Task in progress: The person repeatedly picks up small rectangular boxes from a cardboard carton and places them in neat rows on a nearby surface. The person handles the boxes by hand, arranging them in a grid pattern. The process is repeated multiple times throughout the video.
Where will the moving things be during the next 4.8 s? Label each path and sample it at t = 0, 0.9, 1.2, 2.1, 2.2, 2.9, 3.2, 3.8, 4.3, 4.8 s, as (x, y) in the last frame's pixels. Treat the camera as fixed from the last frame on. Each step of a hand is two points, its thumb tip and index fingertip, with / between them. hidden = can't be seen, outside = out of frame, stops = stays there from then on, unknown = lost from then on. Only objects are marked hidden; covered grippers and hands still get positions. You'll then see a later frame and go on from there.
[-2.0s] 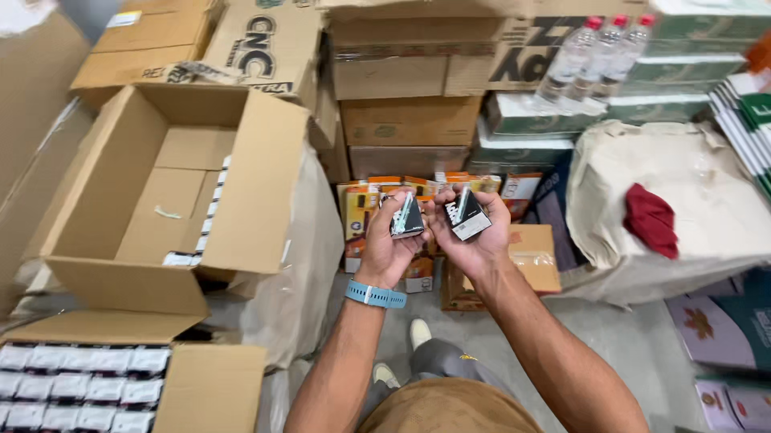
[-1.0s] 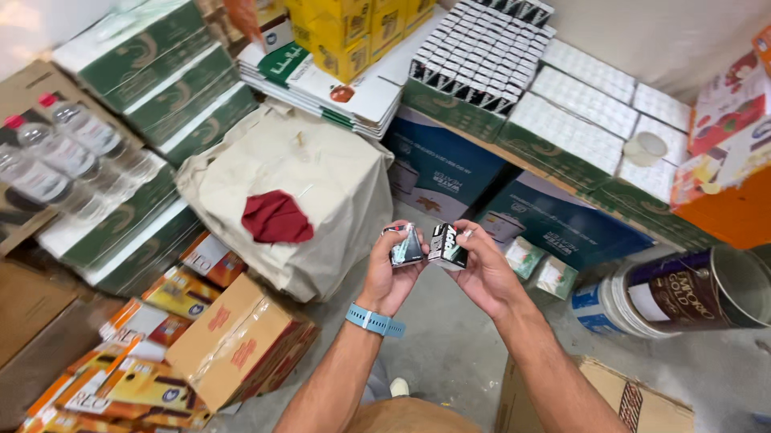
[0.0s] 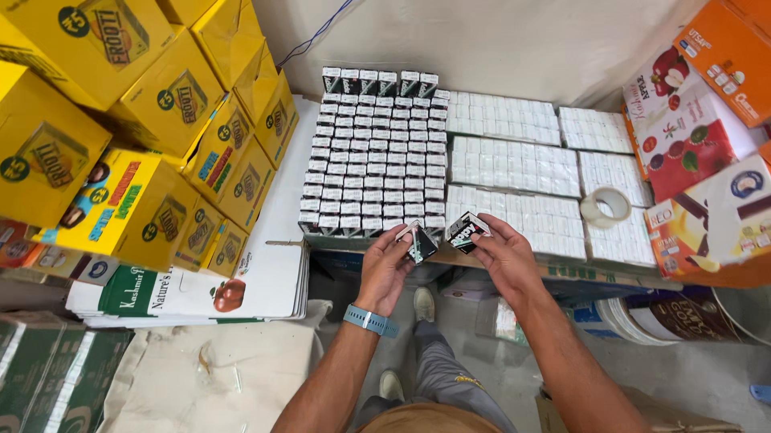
small black Appy juice box: (420, 243) (434, 106) (438, 102) (435, 99) (436, 98) (433, 96) (433, 96) hidden hidden hidden
small black Appy juice box: (466, 231) (447, 89) (444, 87) (438, 85) (438, 85) (438, 85) (438, 85) hidden hidden hidden
left hand: (410, 237)/(406, 228) (434, 108)/(429, 97) (434, 105)/(433, 93) (427, 104)/(427, 93) (428, 104)/(427, 93) (347, 155)/(347, 148) (277, 310)/(269, 302) outside outside unknown
right hand: (469, 239)/(479, 216) (446, 98)/(449, 78) (446, 95)/(445, 75) (444, 96)/(448, 81) (447, 94)/(451, 82) (376, 119)/(368, 108) (306, 244)/(291, 235) outside outside unknown

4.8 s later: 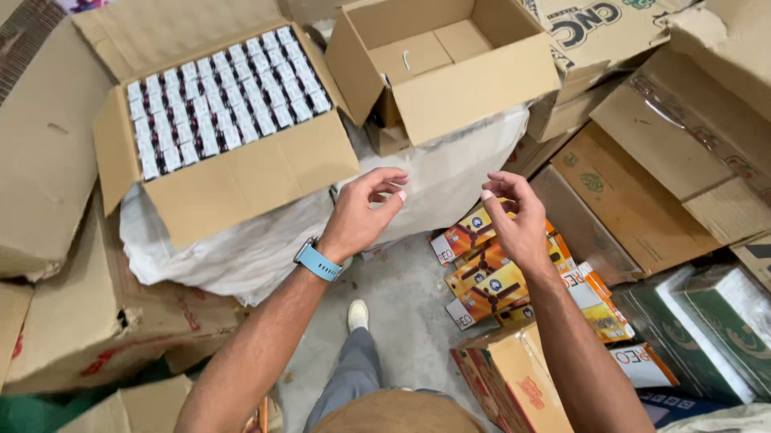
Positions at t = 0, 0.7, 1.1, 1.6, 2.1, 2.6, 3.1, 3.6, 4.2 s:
small black Appy juice box: hidden (378, 79) (378, 79) (378, 79) (366, 55) outside outside (422, 1) (612, 243)
small black Appy juice box: hidden (386, 96) (386, 96) (386, 96) (370, 66) (391, 1) outside (481, 9) (685, 337)
left hand: (400, 198)/(407, 176) (378, 58)/(381, 52) (373, 51)/(371, 51) (364, 48)/(360, 47) (363, 48)/(359, 45) outside outside (430, 9)/(414, 5) (607, 255)/(598, 236)
right hand: (484, 194)/(490, 173) (430, 42)/(429, 28) (393, 96)/(375, 82) (391, 101)/(373, 80) (375, 81)/(363, 57) (396, 4)/outside outside (478, 17)/(487, 4) (677, 340)/(708, 335)

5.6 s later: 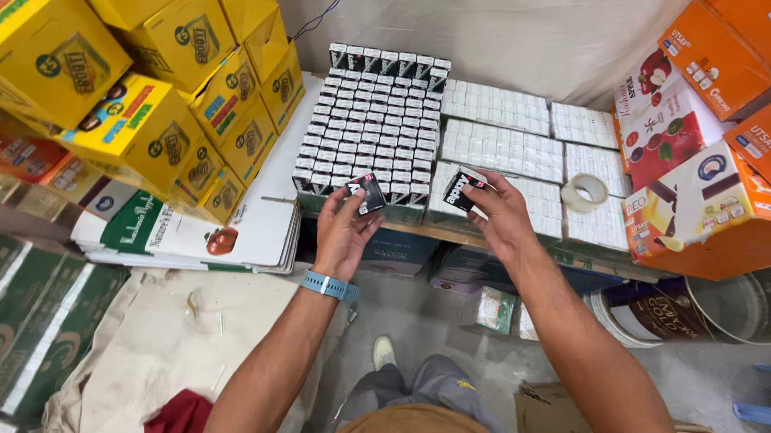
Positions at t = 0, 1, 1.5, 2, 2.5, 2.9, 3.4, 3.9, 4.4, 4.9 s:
small black Appy juice box: (366, 194) (404, 69) (406, 77) (406, 70) (400, 73) stops
small black Appy juice box: (464, 189) (426, 77) (423, 81) (423, 72) (416, 75) stops
left hand: (365, 191)/(354, 188) (398, 76)/(402, 60) (403, 83)/(407, 67) (402, 78)/(404, 62) (326, 89)/(315, 67) (175, 244)/(142, 227) outside outside unknown
right hand: (463, 190)/(473, 173) (429, 79)/(429, 65) (426, 86)/(428, 71) (427, 79)/(428, 62) (364, 55)/(359, 30) (222, 202)/(188, 179) outside outside unknown

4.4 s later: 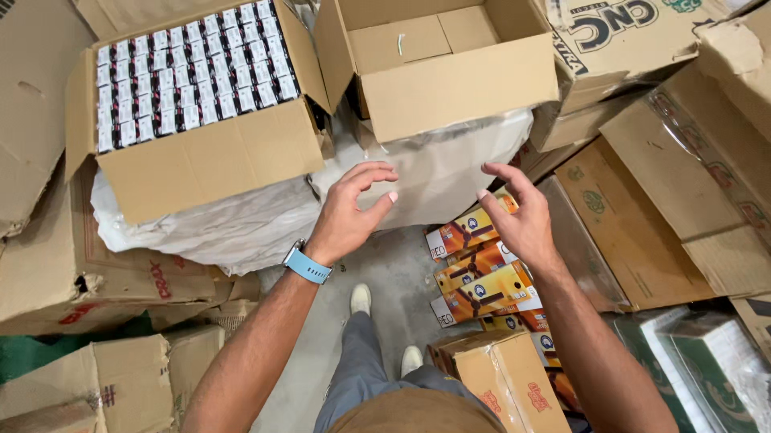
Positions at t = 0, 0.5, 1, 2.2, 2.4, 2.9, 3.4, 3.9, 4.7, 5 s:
small black Appy juice box: hidden (371, 53) (385, 93) outside outside (463, 158) outside outside outside hidden
small black Appy juice box: hidden (385, 48) (395, 59) outside outside (506, 192) outside outside outside hidden
left hand: (392, 197)/(398, 178) (362, 43)/(366, 38) (393, 86)/(385, 64) outside outside (467, 128)/(474, 149) outside outside outside unknown
right hand: (480, 196)/(485, 164) (457, 61)/(462, 36) (410, 63)/(404, 54) outside outside (527, 199)/(528, 180) outside outside unknown

